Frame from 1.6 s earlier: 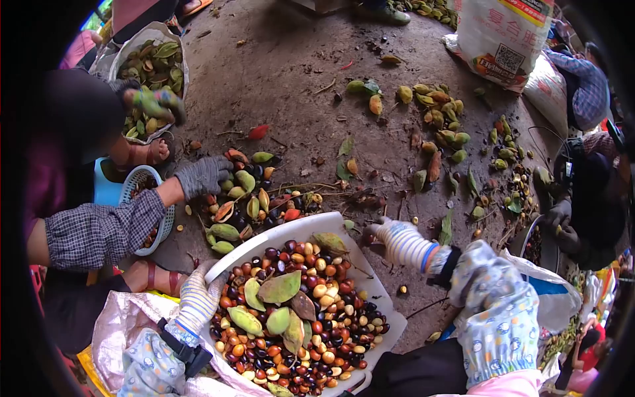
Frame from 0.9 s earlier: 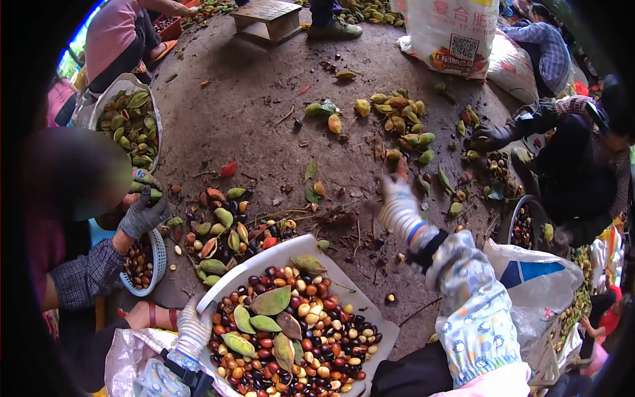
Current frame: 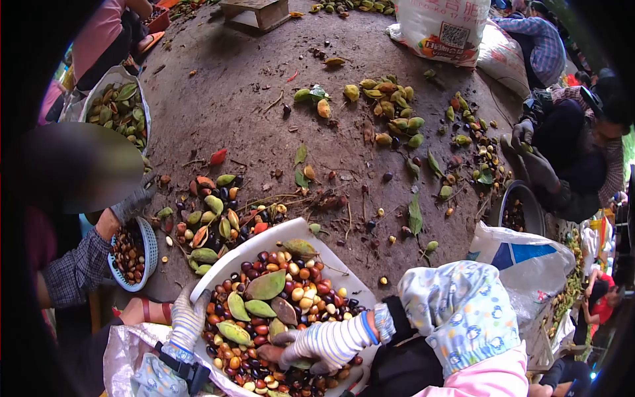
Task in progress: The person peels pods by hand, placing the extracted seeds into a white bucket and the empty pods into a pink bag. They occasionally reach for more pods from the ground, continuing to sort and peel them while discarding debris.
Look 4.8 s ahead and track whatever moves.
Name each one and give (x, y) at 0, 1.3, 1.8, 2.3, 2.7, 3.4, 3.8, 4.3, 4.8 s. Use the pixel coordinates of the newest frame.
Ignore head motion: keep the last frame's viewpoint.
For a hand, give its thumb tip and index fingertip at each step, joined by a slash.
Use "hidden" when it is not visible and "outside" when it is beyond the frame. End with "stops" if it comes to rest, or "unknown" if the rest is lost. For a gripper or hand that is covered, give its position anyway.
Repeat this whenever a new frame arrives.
white plastic bucket: (283, 313) (273, 323) (273, 314) (287, 320) (288, 319) (289, 316) (289, 319) (280, 322) (288, 317)
left hand: (205, 294)/(201, 285) (206, 296)/(197, 284) (207, 297)/(197, 283) (205, 293)/(200, 280) (202, 291)/(198, 280) (204, 292)/(200, 283) (204, 292)/(199, 279) (186, 289)/(181, 274) (212, 312)/(194, 285)
right hand: (317, 371)/(283, 365) (383, 179)/(387, 172) (294, 255)/(289, 239) (406, 214)/(405, 206) (407, 220)/(411, 209) (425, 241)/(435, 233) (405, 233)/(408, 225) (314, 354)/(302, 334) (310, 220)/(307, 208)

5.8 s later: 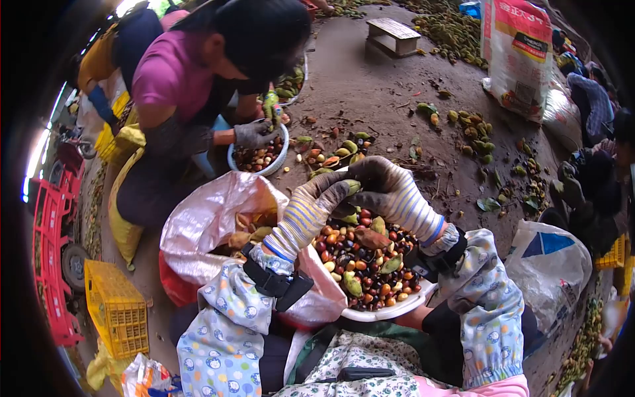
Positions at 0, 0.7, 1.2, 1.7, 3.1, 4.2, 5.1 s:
long reddish-brown pod: (371, 238) (371, 238) (371, 238) (371, 238) (325, 240) (227, 240) (240, 244)
small green pod: (350, 187) (291, 273) (304, 270) (310, 264) hidden hidden hidden
left hand: (347, 186)/(353, 177) (288, 256)/(305, 257) (300, 259)/(315, 263) (307, 254)/(319, 264) (316, 261)/(317, 243) (264, 243)/(252, 227) (328, 265)/(322, 241)
right hand: (352, 199)/(352, 168) (301, 278)/(296, 244) (304, 278)/(301, 258) (309, 269)/(307, 253) (332, 236)/(319, 243) (318, 249)/(317, 232) (325, 261)/(318, 247)

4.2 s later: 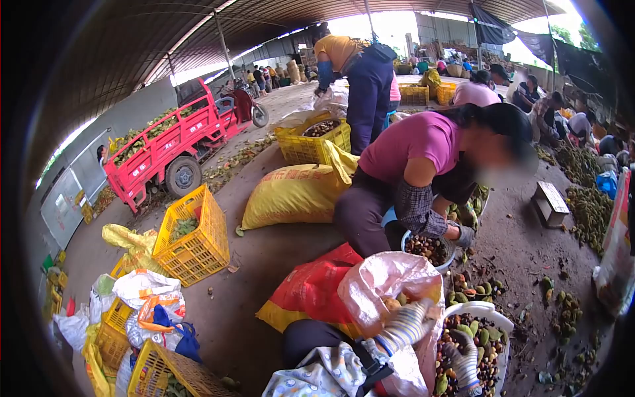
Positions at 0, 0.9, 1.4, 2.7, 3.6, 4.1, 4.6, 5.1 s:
yellow-green pod: (442, 383) hidden hidden (442, 352) (432, 352) (427, 366) (400, 310) hidden
left hand: (433, 320)/(430, 305) (452, 357)/(458, 341) (459, 353)/(463, 339) (451, 344)/(450, 354) (436, 352)/(434, 350) (438, 355)/(429, 357) (406, 301)/(401, 300) (425, 314)/(407, 296)
right hand: (447, 345)/(452, 334) (472, 349)/(470, 340) (466, 344)/(466, 333) (439, 363)/(450, 340) (435, 360)/(443, 340) (443, 359)/(444, 349) (467, 346)/(468, 339) (442, 331)/(446, 325)

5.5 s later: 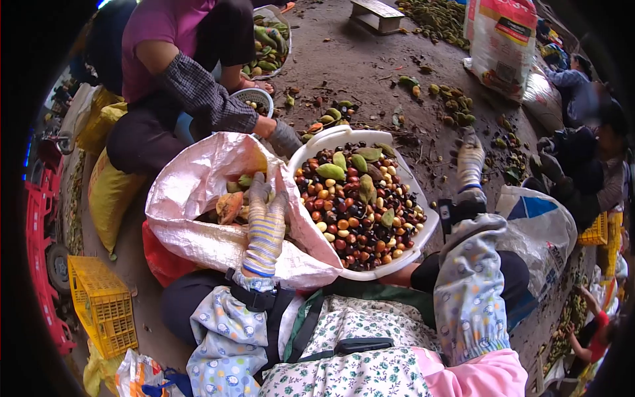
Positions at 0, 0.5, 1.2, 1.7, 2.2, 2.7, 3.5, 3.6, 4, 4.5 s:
olive-green pod: (388, 217) (389, 216) (310, 217) (316, 217) (321, 214) (275, 195) hidden hidden hidden hidden
yellow-brown split pod: (367, 189) (367, 189) (367, 189) (367, 189) (367, 189) (367, 189) (308, 188) (302, 194) (311, 192) (311, 210)
left hand: (281, 193)/(262, 173) (324, 207)/(325, 198) (314, 217)/(328, 228) (307, 207)/(321, 216) (320, 227)/(313, 202) (282, 204)/(268, 192) (311, 197)/(306, 186) (308, 203)/(309, 194) (320, 209)/(313, 179) (297, 200)/(310, 199)
right hand: (462, 131)/(459, 134) (386, 225)/(394, 216) (312, 240)/(307, 207) (325, 201)/(312, 196) (320, 212)/(309, 206) (322, 217)/(316, 200) (312, 215)/(321, 183) (298, 228)/(305, 190) (310, 205)/(307, 193) (312, 217)/(309, 197)

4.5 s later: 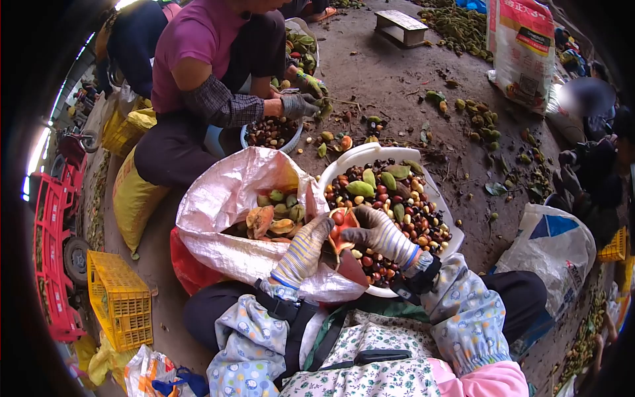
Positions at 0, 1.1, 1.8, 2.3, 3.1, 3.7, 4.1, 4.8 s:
yellow-brown split pod: (341, 228) (276, 202) stops
plump light-green pod: (361, 189) (357, 187) (332, 215) (339, 232) (336, 236) (334, 234) (340, 230) (325, 222)
left hand: (328, 219)/(341, 218) (277, 222)/(271, 204) (328, 218)/(338, 215) (335, 227)/(347, 222) (344, 234)/(341, 234) (344, 234)/(336, 228) (350, 233)/(340, 223) (335, 230)/(319, 206)
right hand: (343, 236)/(340, 216) (363, 200)/(367, 177) (335, 241)/(323, 204) (343, 222)/(330, 213) (345, 256)/(341, 222) (341, 249)/(339, 223) (342, 239)/(342, 214) (343, 223)/(343, 199)

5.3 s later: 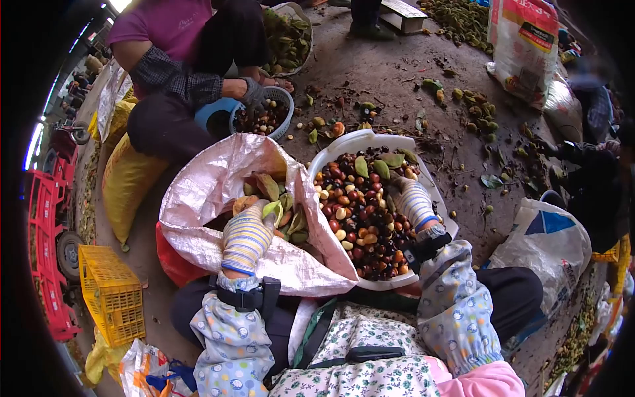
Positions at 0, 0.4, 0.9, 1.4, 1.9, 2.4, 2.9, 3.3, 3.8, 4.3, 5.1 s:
plump light-green pod: (272, 212) (270, 217) (267, 221) (261, 225) (255, 230) stops
pointed green pod: (391, 201) (392, 202) (347, 196) (323, 220) (328, 208) (323, 225) (328, 210) (321, 220) (269, 210) hidden hidden
left hand: (272, 218)/(263, 204) (265, 219)/(264, 198) (264, 218)/(262, 202) (303, 214)/(307, 198) (302, 203)/(320, 207) (327, 212)/(338, 226) (319, 205)/(330, 202) (329, 219)/(323, 212) (263, 207)/(251, 184) (283, 233)/(272, 232) (331, 243)/(330, 220)
right hand: (390, 190)/(394, 184) (390, 206)/(396, 196) (356, 204)/(347, 187) (335, 211)/(321, 208) (318, 225)/(319, 202) (324, 235)/(323, 225) (342, 206)/(323, 200) (337, 214)/(338, 191) (344, 215)/(347, 192) (307, 292)/(301, 288) (395, 185)/(406, 179)

